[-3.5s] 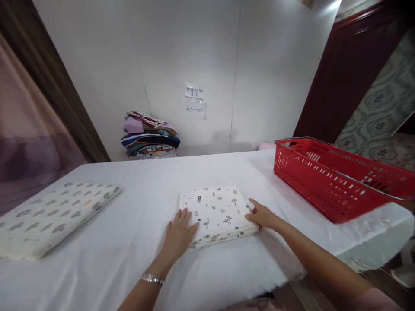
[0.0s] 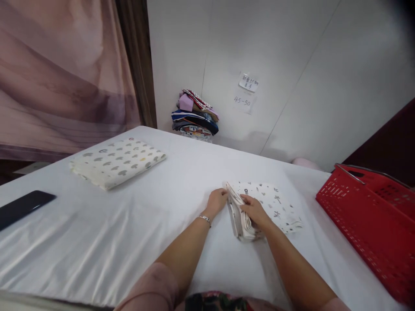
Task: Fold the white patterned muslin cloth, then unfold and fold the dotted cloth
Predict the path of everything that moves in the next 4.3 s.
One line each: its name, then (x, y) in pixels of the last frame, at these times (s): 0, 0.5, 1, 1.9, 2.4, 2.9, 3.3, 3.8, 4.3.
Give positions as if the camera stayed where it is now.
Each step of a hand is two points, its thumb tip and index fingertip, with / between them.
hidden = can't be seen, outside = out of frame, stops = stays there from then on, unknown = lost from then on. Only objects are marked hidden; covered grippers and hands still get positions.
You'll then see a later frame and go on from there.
white patterned muslin cloth: (265, 206) (265, 205) (266, 206) (262, 207) (253, 210) (253, 210) (252, 210) (253, 210) (263, 210)
left hand: (226, 195)/(230, 195) (228, 193)/(230, 198) (229, 189)/(230, 195) (227, 186)/(227, 189) (227, 186)/(227, 191) (228, 185)/(227, 190) (227, 184)/(226, 189) (225, 184)/(225, 191) (229, 183)/(227, 190)
right hand: (242, 206)/(238, 195) (242, 206)/(237, 198) (242, 205)/(237, 199) (237, 204)/(234, 201) (269, 186)/(266, 184) (270, 183)/(270, 186) (270, 183)/(271, 183) (261, 186)/(260, 181) (236, 197)/(234, 187)

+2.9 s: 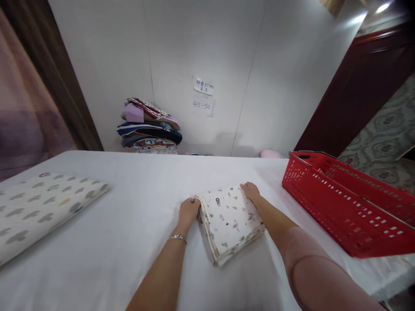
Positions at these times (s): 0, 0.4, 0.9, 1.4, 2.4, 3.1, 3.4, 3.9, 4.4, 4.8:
white patterned muslin cloth: (230, 220) (230, 220) (230, 220) (238, 218) (238, 213) (232, 213) (231, 213) (235, 216) (244, 219) (248, 222)
left hand: (198, 202)/(198, 208) (197, 201)/(196, 207) (195, 201)/(196, 209) (199, 199)/(198, 207) (211, 205)/(209, 197) (231, 254)/(232, 233) (229, 255)/(231, 237) (224, 261)/(228, 242) (262, 296)/(259, 260) (226, 235)/(224, 221)
right hand: (242, 185)/(243, 187) (242, 184)/(243, 184) (234, 190)/(232, 185) (208, 213)/(206, 202) (207, 266)/(202, 242) (270, 210)/(271, 217) (267, 212)/(268, 216) (266, 217)/(269, 219) (272, 203)/(271, 197) (238, 241)/(233, 225)

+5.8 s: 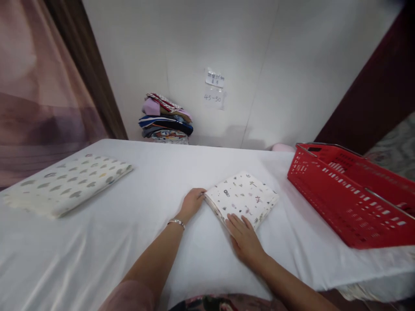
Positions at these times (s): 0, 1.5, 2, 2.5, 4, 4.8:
white patterned muslin cloth: (242, 200) (242, 202) (240, 202) (239, 206) (238, 210) (235, 207)
left hand: (203, 195)/(207, 193) (224, 206)/(227, 201) (212, 194)/(209, 186) (215, 204)/(207, 199) (219, 199)/(219, 201) (216, 197)/(214, 199)
right hand: (236, 237)/(224, 222) (257, 206)/(254, 198) (266, 195)/(268, 187) (260, 187)/(268, 180) (255, 198)/(259, 193) (250, 195)/(254, 187)

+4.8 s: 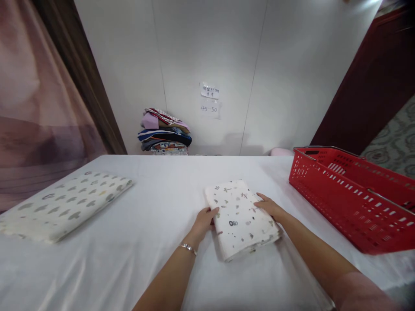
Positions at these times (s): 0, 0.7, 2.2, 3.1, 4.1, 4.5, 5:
right hand: (254, 204)/(257, 194) (252, 195)/(251, 190) (246, 187)/(246, 189) (241, 180)/(242, 183) (248, 193)/(252, 192) (252, 198)/(256, 203) (252, 198)/(256, 202)

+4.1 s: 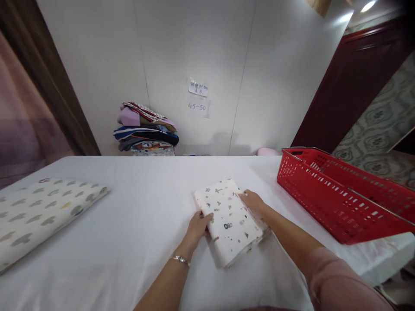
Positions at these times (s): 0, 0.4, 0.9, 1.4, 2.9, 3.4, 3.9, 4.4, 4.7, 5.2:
white patterned muslin cloth: (230, 219) (229, 217) (228, 216) (229, 217) (223, 228) stops
left hand: (213, 214)/(210, 213) (214, 214)/(209, 212) (214, 213)/(208, 211) (213, 213)/(208, 211) (201, 222)/(199, 217) (201, 221)/(195, 215) stops
right hand: (240, 194)/(244, 193) (245, 199)/(248, 204) (244, 200)/(248, 203) (240, 196)/(243, 199) (214, 219)/(210, 205) (231, 195)/(229, 189) (229, 187)/(230, 189) (226, 184)/(228, 187) (227, 183)/(228, 187) (223, 191)/(223, 185)

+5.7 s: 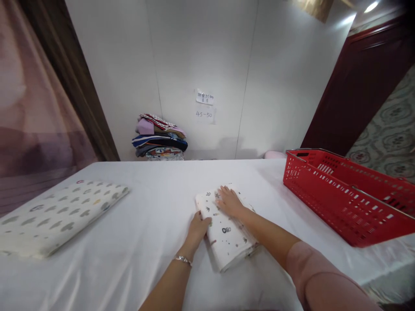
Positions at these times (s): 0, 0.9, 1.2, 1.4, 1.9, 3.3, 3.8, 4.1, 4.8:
left hand: (209, 218)/(204, 212) (210, 219)/(205, 212) (210, 218)/(206, 212) (210, 217)/(205, 213) (214, 216)/(201, 205) (251, 238)/(251, 249) (258, 249)/(258, 249) (259, 261)/(261, 247) (206, 235)/(201, 227)
right hand: (218, 201)/(218, 190) (217, 201)/(218, 191) (215, 211)/(215, 198) (235, 213)/(233, 200) (255, 221)/(254, 210) (260, 240)/(262, 245) (264, 240)/(264, 245) (256, 232)/(254, 225) (251, 225)/(249, 209)

